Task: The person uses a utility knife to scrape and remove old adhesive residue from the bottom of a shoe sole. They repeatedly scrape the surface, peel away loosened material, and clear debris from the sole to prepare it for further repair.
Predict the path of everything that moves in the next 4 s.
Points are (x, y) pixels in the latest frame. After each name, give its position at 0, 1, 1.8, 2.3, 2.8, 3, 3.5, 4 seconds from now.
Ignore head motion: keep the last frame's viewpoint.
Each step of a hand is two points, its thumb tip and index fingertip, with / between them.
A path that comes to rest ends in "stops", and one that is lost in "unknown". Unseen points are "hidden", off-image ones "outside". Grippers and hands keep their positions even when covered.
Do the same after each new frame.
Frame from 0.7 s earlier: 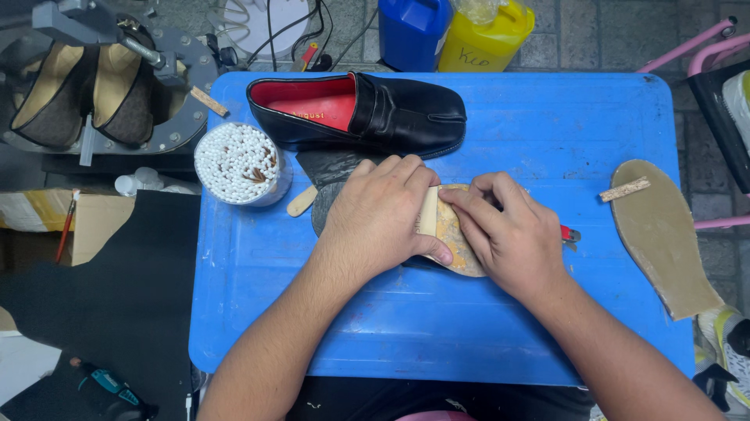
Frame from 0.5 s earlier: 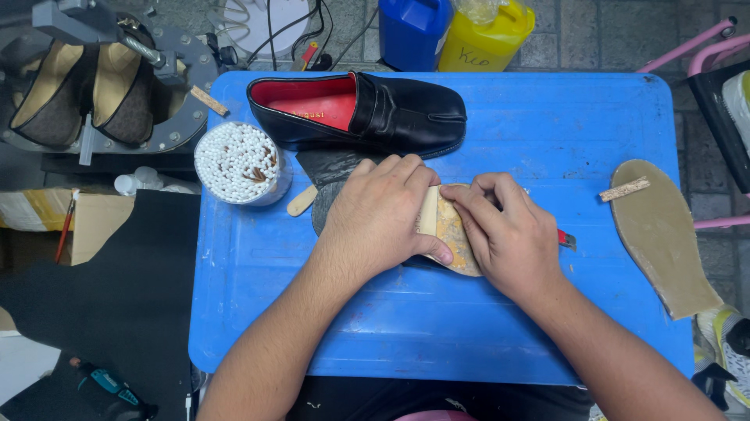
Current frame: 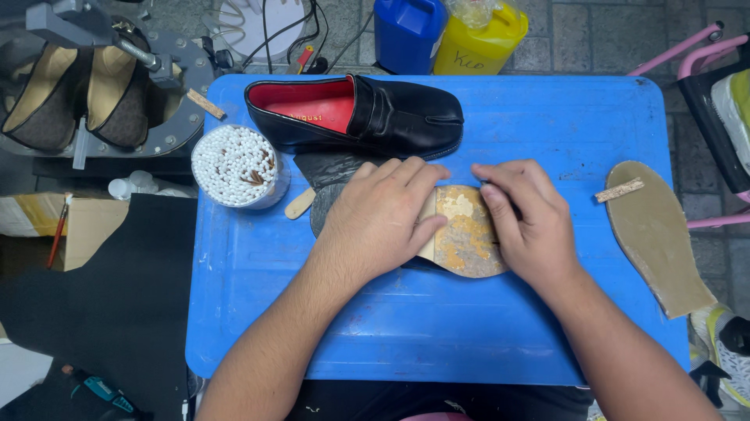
upturned loafer with worn tan sole and black heel: (412, 225) (407, 222) (412, 224) (409, 230) (409, 221) (403, 218) (406, 224) (397, 241)
red and black utility knife: (516, 205) (514, 209) (528, 201) (527, 199) (545, 183) (526, 182) (533, 206) (534, 217)
left hand: (442, 225)/(437, 178) (435, 195)/(428, 171) (452, 192)/(449, 178) (464, 221)/(459, 206) (476, 223)/(468, 208) (483, 220)/(470, 204) (465, 224)/(452, 182) (435, 249)/(452, 205)
right hand: (486, 188)/(480, 170) (484, 210)/(485, 189) (497, 209)/(510, 178) (499, 200)/(496, 182) (533, 191)/(526, 162) (521, 195)/(511, 160) (507, 212)/(493, 184) (489, 238)/(486, 231)

